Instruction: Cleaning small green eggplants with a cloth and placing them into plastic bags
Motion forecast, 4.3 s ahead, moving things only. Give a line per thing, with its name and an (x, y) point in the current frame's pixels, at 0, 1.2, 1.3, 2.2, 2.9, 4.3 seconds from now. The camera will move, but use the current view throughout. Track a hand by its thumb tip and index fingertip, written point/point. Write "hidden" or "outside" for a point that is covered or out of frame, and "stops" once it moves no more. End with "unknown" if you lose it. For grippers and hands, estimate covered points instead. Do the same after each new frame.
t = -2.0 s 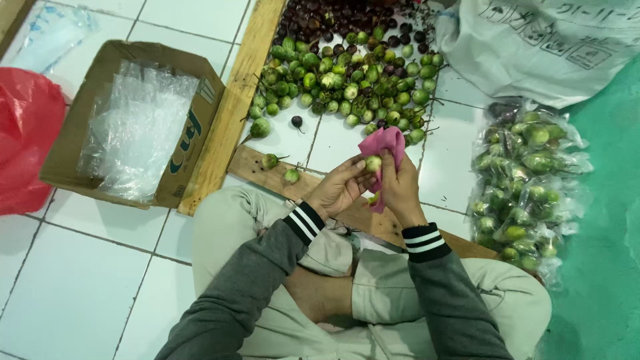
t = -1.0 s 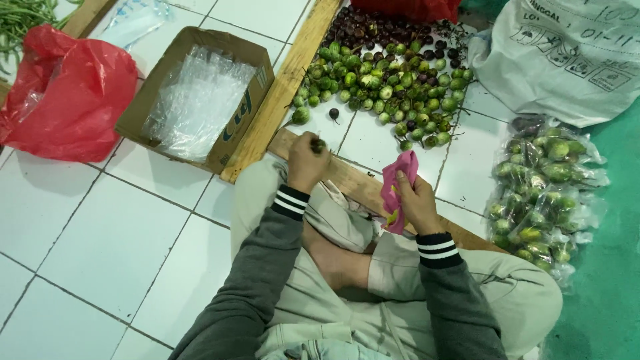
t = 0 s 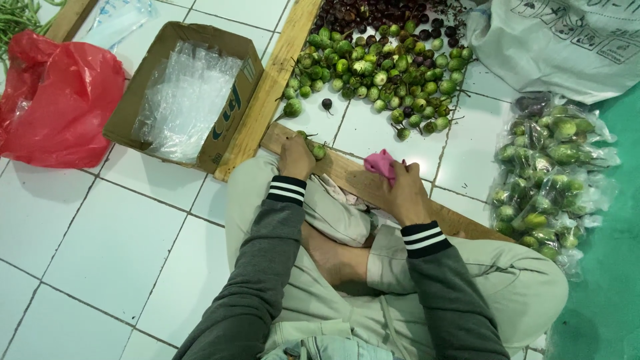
pink cloth: (380, 164) (358, 173) (349, 175) hidden hidden hidden
small clear plastic bag: hidden hidden hidden hidden (206, 69) (316, 126)
left hand: (306, 152)/(301, 147) (303, 141)/(298, 138) (300, 136)/(293, 135) (188, 118)/(190, 113) (183, 110)/(185, 110) (304, 112)/(308, 102)
right hand: (384, 181)/(392, 165) (363, 177)/(372, 163) (352, 176)/(358, 164) (211, 110)/(210, 102) (209, 84)/(209, 82) (326, 119)/(322, 110)

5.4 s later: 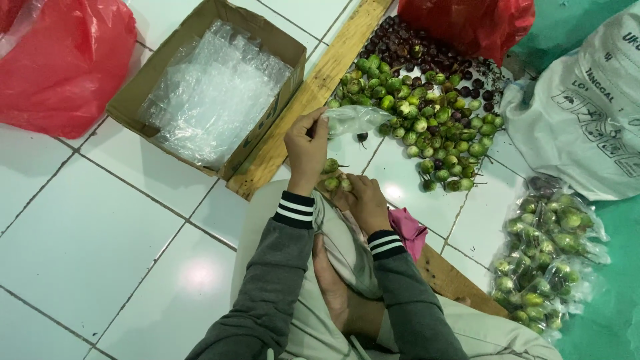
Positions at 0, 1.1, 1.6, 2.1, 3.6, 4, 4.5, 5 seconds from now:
small green eggplant: (331, 184) (331, 184) (331, 184) (331, 184) (399, 184) (405, 186) hidden hidden
small green eggplant: (345, 184) hidden (415, 205) hidden hidden hidden hidden hidden
small clear plastic bag: (355, 120) (401, 198) (405, 206) (405, 198) (390, 195) (396, 194) (395, 185) hidden
left hand: (322, 116)/(327, 107) (400, 193)/(404, 189) (403, 206)/(402, 202) (403, 195)/(401, 193) (395, 174)/(400, 170) (394, 179)/(400, 176) (390, 172)/(393, 167) (384, 200)/(385, 199)
right hand: (347, 193)/(347, 176) (406, 192)/(400, 205) (408, 210)/(413, 209) (406, 202)/(407, 201) (391, 184)/(399, 182) (397, 188)/(412, 197) (404, 184)/(409, 185) (348, 172)/(355, 160)

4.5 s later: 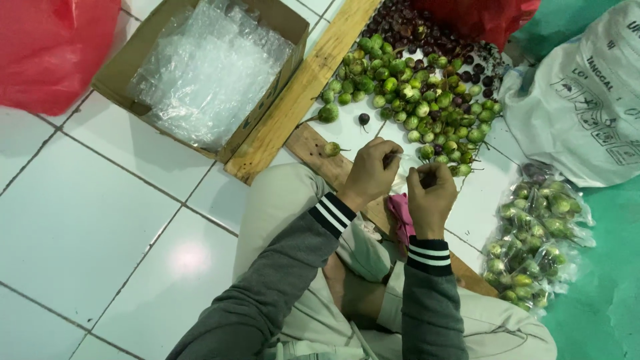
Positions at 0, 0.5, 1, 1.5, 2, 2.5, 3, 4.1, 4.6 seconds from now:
small green eggplant: (331, 149) (331, 149) (354, 140) (382, 129) (411, 178) hidden hidden hidden hidden
small clear plastic bag: (403, 172) hidden hidden hidden (406, 182) (414, 183) (423, 188) (417, 183) (413, 189)
left hand: (398, 159)/(402, 154) (388, 187)/(389, 185) (386, 184)/(386, 181) (395, 183)/(393, 178) (405, 168)/(410, 168) (413, 174)/(420, 173) (425, 183)/(433, 180) (407, 177)/(414, 167) (409, 171)/(419, 167)
right hand: (412, 171)/(417, 172) (357, 158)/(363, 146) (334, 158)/(333, 153) (381, 124)/(382, 121) (412, 175)/(432, 159) (416, 177)/(425, 186) (426, 186)/(427, 190) (427, 182)/(428, 170) (412, 201)/(411, 177)

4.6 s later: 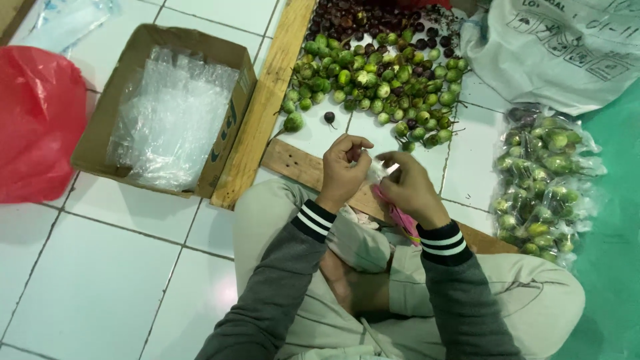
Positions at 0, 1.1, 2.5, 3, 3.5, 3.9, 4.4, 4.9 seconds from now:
small clear plastic bag: (377, 170) (381, 181) (380, 176) (370, 182) (372, 180) (367, 180) (366, 177) (377, 154)
left hand: (365, 154)/(371, 148) (372, 178)/(378, 183) (374, 175)/(376, 183) (367, 173)/(363, 180) (364, 174)/(363, 180) (362, 168)/(358, 176) (365, 173)/(365, 177) (369, 143)/(371, 137)
right hand: (382, 181)/(376, 159) (402, 183)/(393, 160) (404, 166)/(394, 164) (403, 171)/(406, 139) (396, 172)/(387, 177) (395, 170)/(394, 144) (387, 171)/(381, 171) (401, 168)/(391, 154)

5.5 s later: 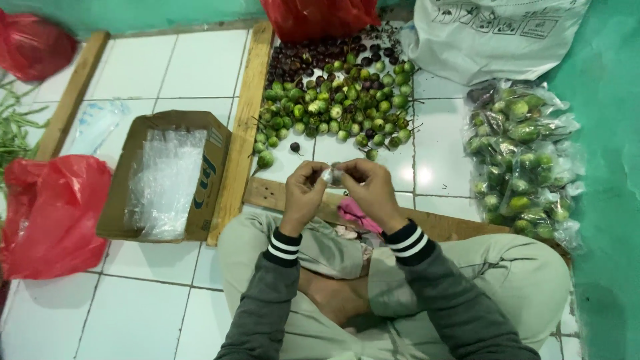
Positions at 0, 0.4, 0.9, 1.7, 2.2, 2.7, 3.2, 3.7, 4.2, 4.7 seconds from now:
pink cloth: (357, 214) (357, 214) (357, 214) (357, 214) (357, 214) (357, 214) (357, 214) (357, 214) (371, 211) (358, 202)
small clear plastic bag: (329, 178) (330, 185) (334, 183) (392, 176) (544, 209) (537, 210) (516, 186) stops
left hand: (328, 173)/(330, 169) (323, 181)/(327, 174) (331, 174)/(329, 174) (394, 181)/(389, 172) (573, 222)/(539, 204) (566, 207)/(537, 186) (413, 256)/(411, 256) (340, 210)/(328, 192) (364, 215)/(361, 207) (342, 198)/(345, 200)
right hand: (338, 178)/(332, 167) (325, 188)/(324, 167) (335, 174)/(328, 165) (434, 162)/(432, 154) (604, 207)/(606, 201) (565, 195)/(578, 204) (497, 188)/(525, 177) (395, 223)/(398, 211) (378, 220)/(377, 202) (369, 224)/(368, 218)

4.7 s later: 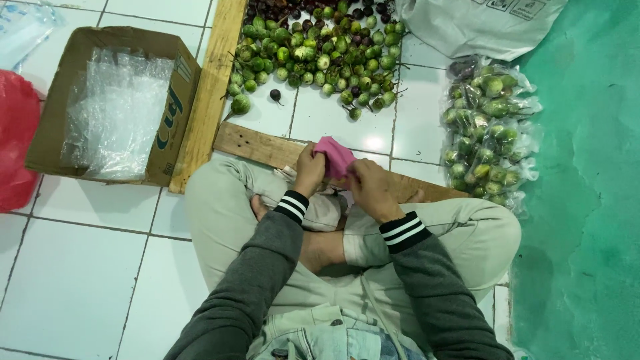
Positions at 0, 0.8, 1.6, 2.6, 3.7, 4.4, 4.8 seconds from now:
pink cloth: (335, 158) (349, 166) (358, 160) (360, 161) (357, 168) (352, 174) (358, 173)
left hand: (321, 151)/(324, 154) (320, 150)/(327, 152) (333, 156)/(340, 144) (346, 141)/(336, 147) (353, 152)/(346, 154) (349, 143)/(344, 140) (344, 143)/(349, 147)
right hand: (348, 177)/(348, 172) (357, 166)/(362, 158) (361, 153)/(358, 168) (348, 153)/(349, 161) (359, 156)/(369, 169) (351, 156)/(349, 156) (349, 171)/(352, 163)

